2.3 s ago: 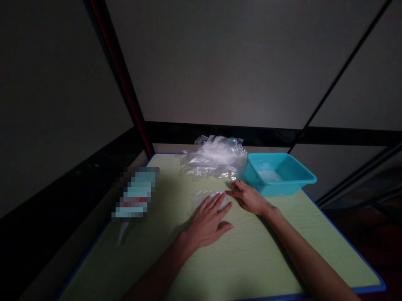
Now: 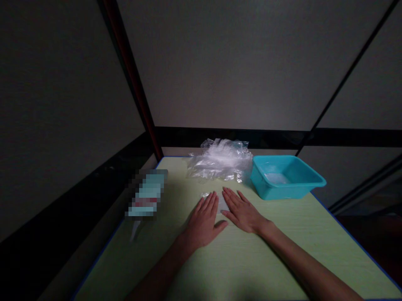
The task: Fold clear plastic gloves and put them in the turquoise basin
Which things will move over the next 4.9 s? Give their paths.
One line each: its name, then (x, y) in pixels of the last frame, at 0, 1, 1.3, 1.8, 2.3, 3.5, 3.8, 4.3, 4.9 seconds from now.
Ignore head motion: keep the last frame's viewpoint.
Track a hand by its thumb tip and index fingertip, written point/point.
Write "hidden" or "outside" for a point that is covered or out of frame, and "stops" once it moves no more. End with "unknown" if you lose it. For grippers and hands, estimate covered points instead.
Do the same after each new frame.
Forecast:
clear plastic glove: (220, 201) (220, 201) (217, 203) (218, 212) (219, 209) (217, 208) (217, 207) (220, 209) (220, 210)
left hand: (227, 223)/(220, 199) (201, 221)/(201, 195) (199, 218)/(199, 194) (190, 205)/(193, 188) (220, 247)/(232, 221) (227, 249)/(237, 223) (227, 250)/(236, 220) (211, 212)/(215, 197) (225, 225)/(226, 201)

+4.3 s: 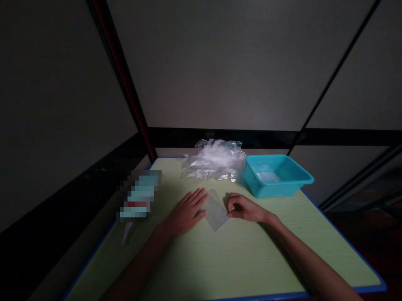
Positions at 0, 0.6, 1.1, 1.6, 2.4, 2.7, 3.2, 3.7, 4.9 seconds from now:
left hand: (205, 212)/(209, 196) (218, 224)/(220, 201) (220, 231)/(221, 202) (213, 230)/(215, 202) (204, 252)/(213, 223) (205, 253)/(214, 224) stops
right hand: (226, 216)/(231, 215) (227, 215)/(231, 216) (227, 215)/(232, 216) (227, 218)/(232, 218) (224, 220)/(232, 218) (222, 220)/(233, 217) (222, 223)/(233, 218) (222, 223)/(232, 218) (229, 223)/(231, 221)

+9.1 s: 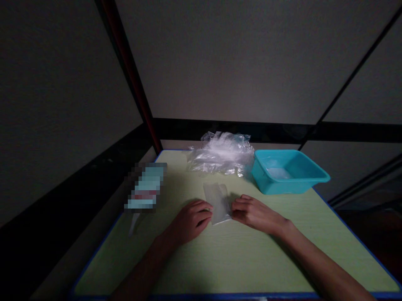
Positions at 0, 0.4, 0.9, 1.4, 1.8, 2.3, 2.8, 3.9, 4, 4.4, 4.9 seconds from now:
clear plastic glove: (217, 203) (217, 204) (218, 203) (218, 201) (218, 200) (218, 201) (218, 200) (216, 194) stops
left hand: (211, 218)/(215, 220) (211, 218)/(215, 220) (211, 218)/(215, 220) (211, 225)/(217, 214) (213, 215)/(217, 213) (213, 216)/(217, 216) (213, 216)/(219, 215) (210, 200)/(208, 191) (210, 200)/(208, 189) (210, 199)/(208, 186) (210, 199)/(208, 186)
right hand: (232, 218)/(238, 221) (233, 215)/(238, 221) (233, 215)/(238, 221) (236, 217)/(235, 220) (236, 220)/(233, 220) (230, 222)/(217, 210) (229, 218)/(217, 211) (217, 189)/(221, 194) (217, 189)/(221, 192) (222, 190)/(223, 182) (211, 207)/(210, 187)

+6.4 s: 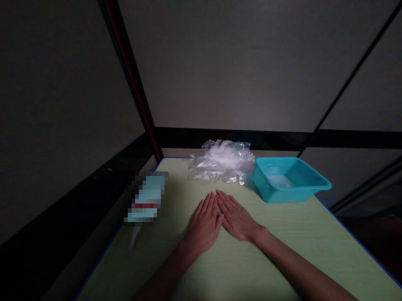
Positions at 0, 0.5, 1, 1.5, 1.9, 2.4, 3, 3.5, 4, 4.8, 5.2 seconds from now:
left hand: (222, 216)/(218, 198) (223, 218)/(218, 199) (223, 219)/(217, 198) (210, 210)/(219, 200) (221, 225)/(221, 203) (215, 226)/(215, 204) (213, 227)/(219, 207) (214, 227)/(219, 209) (212, 226)/(217, 204) (213, 226)/(218, 209) (212, 225)/(219, 210)
right hand: (219, 217)/(215, 198) (220, 218)/(216, 198) (222, 220)/(220, 197) (230, 214)/(229, 214) (227, 221)/(218, 205) (227, 226)/(220, 201) (227, 227)/(217, 204) (230, 226)/(222, 219) (230, 214)/(225, 211) (228, 212)/(222, 211) (230, 215)/(226, 217)

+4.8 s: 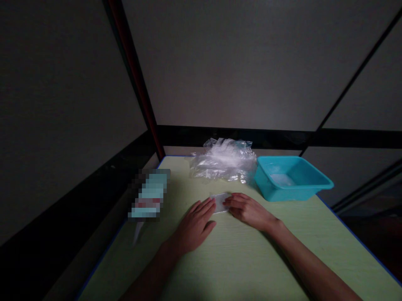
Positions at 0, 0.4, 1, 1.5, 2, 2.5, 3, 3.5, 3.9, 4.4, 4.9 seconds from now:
left hand: (214, 223)/(219, 206) (213, 223)/(220, 208) (212, 211)/(215, 212) (212, 202)/(208, 210) (209, 201)/(207, 207) (210, 201)/(208, 200) (217, 211)/(218, 202) (217, 214)/(217, 200) (217, 213)/(215, 196) (218, 213)/(214, 194) (217, 213)/(212, 192)
right hand: (229, 210)/(223, 209) (231, 212)/(227, 214) (231, 208)/(230, 209) (227, 200)/(229, 203) (223, 207)/(220, 202) (222, 206)/(218, 202) (222, 211)/(219, 203) (222, 213)/(219, 202) (223, 213)/(218, 197) (223, 214)/(219, 193) (225, 209)/(223, 189)

